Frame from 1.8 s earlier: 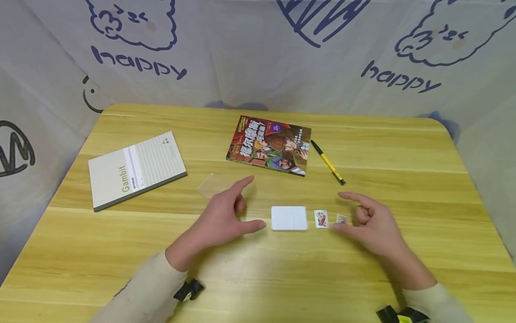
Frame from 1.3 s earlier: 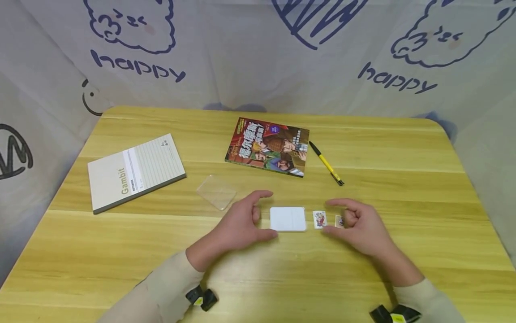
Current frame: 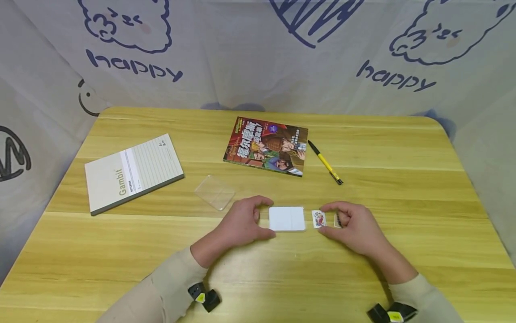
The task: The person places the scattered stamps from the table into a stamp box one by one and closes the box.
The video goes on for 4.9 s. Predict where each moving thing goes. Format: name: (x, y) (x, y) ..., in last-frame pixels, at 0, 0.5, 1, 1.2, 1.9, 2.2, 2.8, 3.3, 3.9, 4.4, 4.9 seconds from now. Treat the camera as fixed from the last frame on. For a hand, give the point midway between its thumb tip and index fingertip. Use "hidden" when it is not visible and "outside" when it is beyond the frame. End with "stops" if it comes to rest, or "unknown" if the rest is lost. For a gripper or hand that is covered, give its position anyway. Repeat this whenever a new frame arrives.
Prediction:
white stamp with red picture: (318, 219) (319, 219) (322, 216) (319, 216) (300, 215) (292, 216) (284, 218) stops
right hand: (314, 217) (315, 217) (317, 216) (315, 216) (297, 215) (290, 215) (281, 216) (280, 216) (279, 216) (290, 216) (312, 219)

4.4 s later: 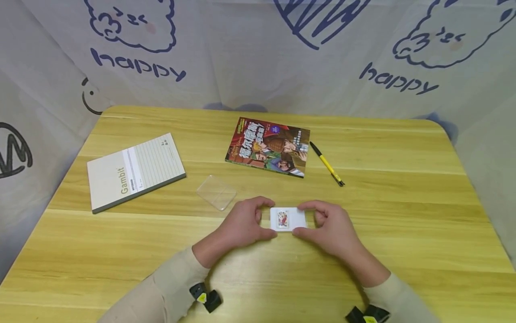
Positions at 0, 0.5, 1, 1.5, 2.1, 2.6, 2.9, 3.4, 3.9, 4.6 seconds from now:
small tan stamp with dark round picture: (341, 223) (341, 223) (341, 223) (342, 223) (342, 224) (341, 223) (335, 222) (324, 218) (308, 215) (300, 217)
right hand: (291, 217) (314, 220) (325, 222) (334, 222) (335, 223) (334, 223) (330, 221) (318, 217) (304, 215) (297, 216)

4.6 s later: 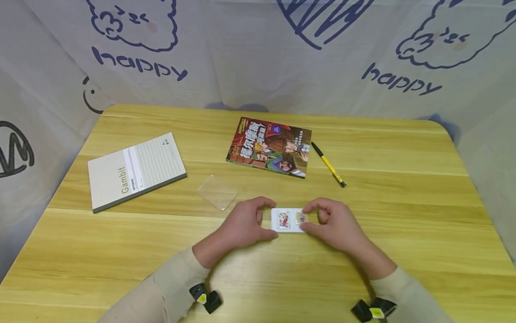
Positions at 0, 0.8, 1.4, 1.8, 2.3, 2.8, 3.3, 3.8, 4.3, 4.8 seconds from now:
left hand: (274, 218) (274, 217) (275, 218) (274, 218) (269, 216) (230, 205) (215, 191) (215, 190) (214, 193) (218, 190)

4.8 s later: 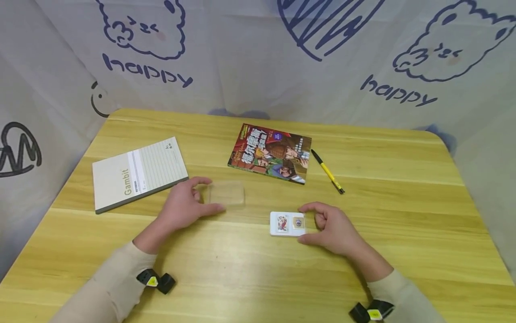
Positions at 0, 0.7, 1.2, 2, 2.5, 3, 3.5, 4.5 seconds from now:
clear plastic box lid: (227, 195) (259, 198) (277, 200) (286, 214) (287, 219) stops
left hand: (219, 193) (249, 197) (265, 202) (275, 214) (276, 218) stops

